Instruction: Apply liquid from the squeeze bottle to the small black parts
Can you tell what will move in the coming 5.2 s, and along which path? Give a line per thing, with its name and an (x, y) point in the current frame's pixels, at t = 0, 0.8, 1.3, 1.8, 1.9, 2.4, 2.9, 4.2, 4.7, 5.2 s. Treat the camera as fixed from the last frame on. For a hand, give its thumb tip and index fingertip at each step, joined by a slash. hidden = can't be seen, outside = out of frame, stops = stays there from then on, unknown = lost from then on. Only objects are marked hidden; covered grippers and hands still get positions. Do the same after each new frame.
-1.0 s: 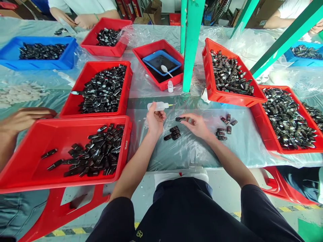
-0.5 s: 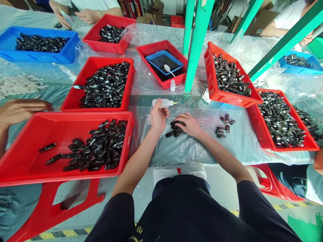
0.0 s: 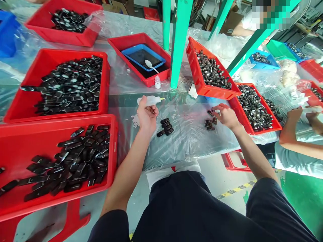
translucent squeeze bottle: (149, 101) (149, 101) (148, 101) (147, 101) (147, 100) (157, 104) (161, 105) (164, 106) stops
small black plastic part: hidden hidden (204, 107) (183, 112) (185, 109) stops
left hand: (143, 91)/(150, 101) (143, 91)/(150, 101) (142, 92)/(149, 101) (139, 91)/(148, 101) (139, 91)/(148, 101) (154, 96)/(156, 106) (162, 98)/(162, 107) (167, 102)/(165, 108) stops
right hand: (212, 112)/(210, 111) (206, 116)/(204, 112) (201, 109)/(199, 110) (179, 111)/(182, 115) (180, 108)/(182, 112) (182, 109)/(179, 113) (185, 109)/(180, 115) (185, 111)/(178, 115) stops

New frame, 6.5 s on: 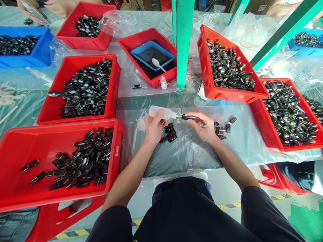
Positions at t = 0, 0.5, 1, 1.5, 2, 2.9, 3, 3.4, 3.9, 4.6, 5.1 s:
translucent squeeze bottle: (162, 113) (161, 112) (162, 113) (160, 110) (143, 105) (149, 106) (150, 107) (151, 107) (150, 108) (153, 107) (157, 108)
small black plastic part: (187, 117) (187, 116) (187, 117) (187, 116) (167, 128) (167, 122) stops
small black plastic part: (220, 128) (220, 128) (220, 128) (220, 128) (220, 128) (221, 129) (221, 129) (221, 129) (182, 119) (188, 113) (183, 114)
left hand: (162, 109)/(166, 113) (162, 109)/(166, 112) (163, 109)/(165, 114) (160, 106)/(163, 112) (138, 95)/(149, 108) (140, 95)/(150, 106) (141, 95)/(150, 105) (145, 98)/(152, 107) (145, 98)/(154, 107) (150, 99)/(154, 107) (156, 104)/(160, 108)
right hand: (187, 120)/(183, 115) (186, 120)/(184, 114) (185, 120)/(184, 115) (185, 119)/(185, 113) (168, 130)/(166, 127) (225, 130)/(218, 122) (223, 131)/(218, 125) (218, 130)/(214, 128) (181, 119)/(181, 120) (186, 115)/(182, 113) (182, 117)/(179, 117)

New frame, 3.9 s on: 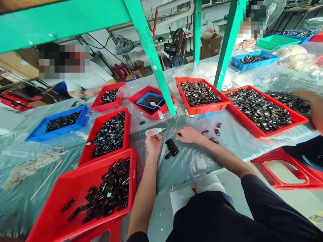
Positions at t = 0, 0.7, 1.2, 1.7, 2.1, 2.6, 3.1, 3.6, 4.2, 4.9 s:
translucent squeeze bottle: (154, 132) (156, 131) (158, 131) stops
small black plastic part: (180, 134) (182, 128) (177, 129) stops
left hand: (149, 126)/(157, 131) (152, 126)/(156, 131) (157, 127)/(161, 130) (160, 128)/(163, 132) (161, 129)/(164, 131) (161, 129)/(163, 132) stops
right hand: (179, 135)/(180, 136) (181, 130)/(178, 130) (177, 131)/(176, 133) (177, 132)/(177, 134) (177, 132)/(175, 134) (177, 132)/(175, 134) (177, 131)/(174, 133) (176, 131)/(174, 128) stops

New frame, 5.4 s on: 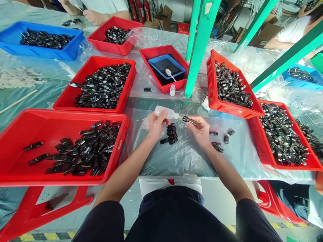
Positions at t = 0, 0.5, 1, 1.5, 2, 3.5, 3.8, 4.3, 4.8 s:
translucent squeeze bottle: (166, 112) (162, 109) (154, 107) (157, 107) (159, 109) (158, 108) (164, 111) (166, 112) (167, 113)
small black plastic part: (187, 120) (189, 117) (170, 126) stops
small black plastic part: (216, 144) (216, 144) (216, 144) (216, 144) (215, 139) (195, 117) (187, 118) stops
left hand: (168, 109)/(169, 115) (160, 102)/(164, 111) (149, 97)/(156, 108) (152, 98)/(158, 107) (153, 98)/(159, 109) (155, 100)/(159, 109) (163, 104)/(164, 112) (167, 107)/(168, 114) (169, 108)/(170, 115)
right hand: (186, 122)/(187, 118) (186, 121)/(188, 117) (171, 128)/(170, 125) (218, 143)/(213, 133) (212, 139)/(210, 136) (191, 115)/(190, 118) (187, 120)/(186, 117) stops

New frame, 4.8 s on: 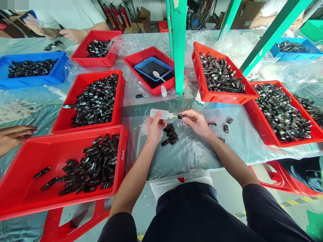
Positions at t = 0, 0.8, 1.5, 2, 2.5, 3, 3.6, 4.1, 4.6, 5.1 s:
translucent squeeze bottle: (161, 114) (161, 114) (161, 114) (160, 114) (159, 114) (159, 114) (159, 113) (148, 111) stops
small black plastic part: (182, 117) (183, 117) (183, 115) (183, 115) (182, 116) (182, 115) (183, 115) (173, 128) (169, 127) (169, 127)
left hand: (161, 109)/(164, 116) (162, 110)/(164, 116) (161, 109)/(164, 116) (161, 109)/(164, 115) (160, 110)/(163, 116) (159, 110)/(163, 116) (160, 110)/(163, 115) (141, 103)/(151, 112) stops
right hand: (182, 119)/(180, 115) (184, 118)/(180, 115) (186, 114)/(181, 114) (184, 117)/(181, 113) (184, 117)/(181, 114) (183, 118)/(181, 113) (183, 118)/(182, 113) (174, 130)/(172, 127) (179, 125)/(177, 122) (212, 126)/(210, 124)

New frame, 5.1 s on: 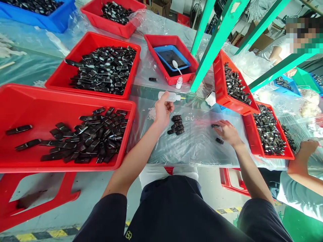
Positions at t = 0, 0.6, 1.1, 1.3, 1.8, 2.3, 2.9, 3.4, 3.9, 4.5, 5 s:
translucent squeeze bottle: (169, 97) (169, 97) (170, 98) (169, 97) (172, 99) (179, 102) (182, 105) stops
small black plastic part: (216, 126) (202, 114) (199, 117) (198, 117) (197, 111) (199, 113) (198, 114) (197, 114) (198, 114) (198, 115) (199, 112)
left hand: (167, 87)/(170, 100) (168, 88)/(170, 100) (169, 89)/(171, 100) (168, 88)/(171, 100) (173, 92)/(174, 101) (181, 97)/(180, 105) (186, 99)/(181, 108) stops
right hand: (215, 128)/(213, 126) (201, 117)/(202, 113) (196, 116)/(195, 118) (194, 117)/(195, 119) (197, 111)/(194, 109) (200, 114)/(195, 111) (198, 115)/(194, 113) (198, 115)/(194, 113) (200, 115)/(194, 113) (200, 115)/(193, 113) (202, 113)/(194, 110)

